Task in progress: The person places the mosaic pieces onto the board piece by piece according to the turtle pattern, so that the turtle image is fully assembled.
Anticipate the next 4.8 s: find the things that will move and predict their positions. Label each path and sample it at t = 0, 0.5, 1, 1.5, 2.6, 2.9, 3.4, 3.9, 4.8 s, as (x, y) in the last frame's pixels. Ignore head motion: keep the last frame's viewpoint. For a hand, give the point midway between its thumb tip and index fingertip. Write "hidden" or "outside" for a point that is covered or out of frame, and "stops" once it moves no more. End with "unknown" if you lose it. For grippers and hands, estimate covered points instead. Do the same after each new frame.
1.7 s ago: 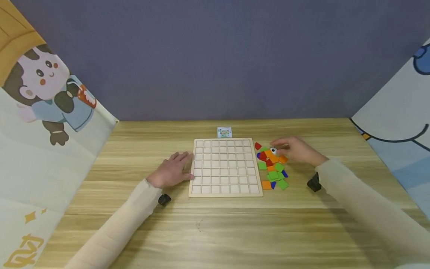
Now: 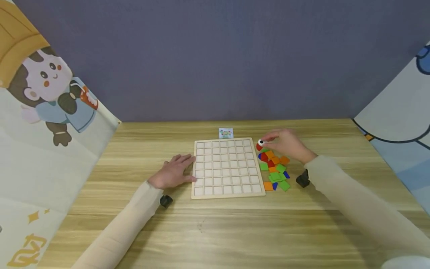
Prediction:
white eye tile: (261, 142) (236, 142) (219, 146) (202, 151) (201, 149) (199, 153) stops
right hand: (264, 144) (238, 144) (221, 149) (203, 153) (203, 150) (216, 143) (248, 141) (269, 154) (282, 176)

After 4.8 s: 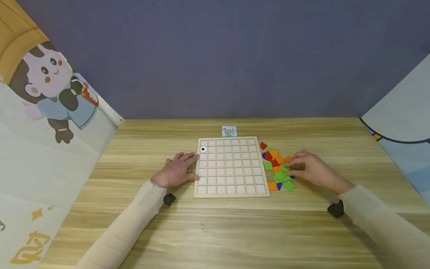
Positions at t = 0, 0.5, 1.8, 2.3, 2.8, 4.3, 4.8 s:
green square tile: (285, 168) (285, 169) (233, 158) (210, 158) (203, 159) stops
right hand: (289, 172) (289, 173) (235, 162) (212, 161) (205, 161) (267, 151) (268, 162)

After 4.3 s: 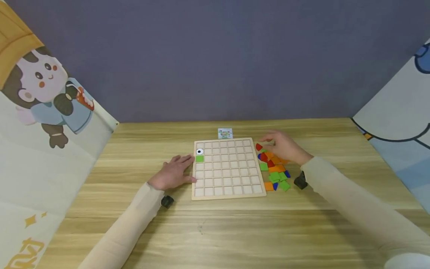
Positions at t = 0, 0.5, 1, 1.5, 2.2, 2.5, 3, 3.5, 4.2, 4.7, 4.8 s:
red quarter-circle tile: (264, 157) (264, 157) (264, 157) (249, 151) (209, 153) (207, 151) (207, 151) (206, 154) stops
green square tile: (264, 148) (264, 148) (264, 148) (264, 148) (264, 148) (264, 148) (264, 148) (264, 148) (264, 148) (264, 148) (262, 159)
right hand: (263, 145) (265, 157) (267, 158) (252, 154) (211, 155) (208, 154) (209, 151) (230, 140) (269, 160) stops

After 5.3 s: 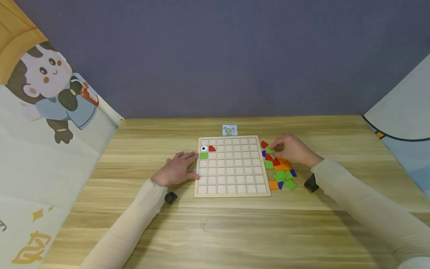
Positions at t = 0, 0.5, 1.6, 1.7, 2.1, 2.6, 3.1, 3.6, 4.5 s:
green square tile: (270, 150) (244, 151) (211, 156) stops
right hand: (274, 153) (248, 155) (215, 158) (214, 158) (213, 160) (237, 152) (275, 171) (272, 171) (268, 164)

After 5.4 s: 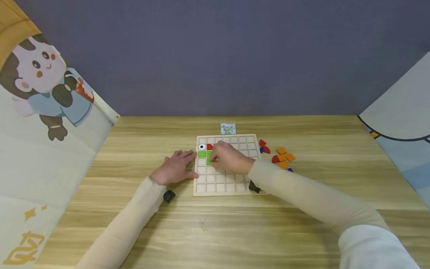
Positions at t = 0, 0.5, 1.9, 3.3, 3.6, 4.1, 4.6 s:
red quarter-circle tile: (266, 150) (266, 150) (270, 143) (213, 166) stops
right hand: (212, 165) (213, 165) (265, 148) (212, 168) (214, 169) (212, 171) (218, 162)

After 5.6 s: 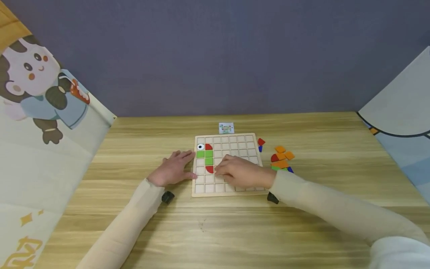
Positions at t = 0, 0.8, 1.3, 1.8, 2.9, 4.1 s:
red quarter-circle tile: (261, 141) (265, 143) (259, 141) (220, 154) (218, 156) (220, 152)
right hand: (220, 176) (269, 145) (261, 144) (222, 155) (221, 155) (282, 149)

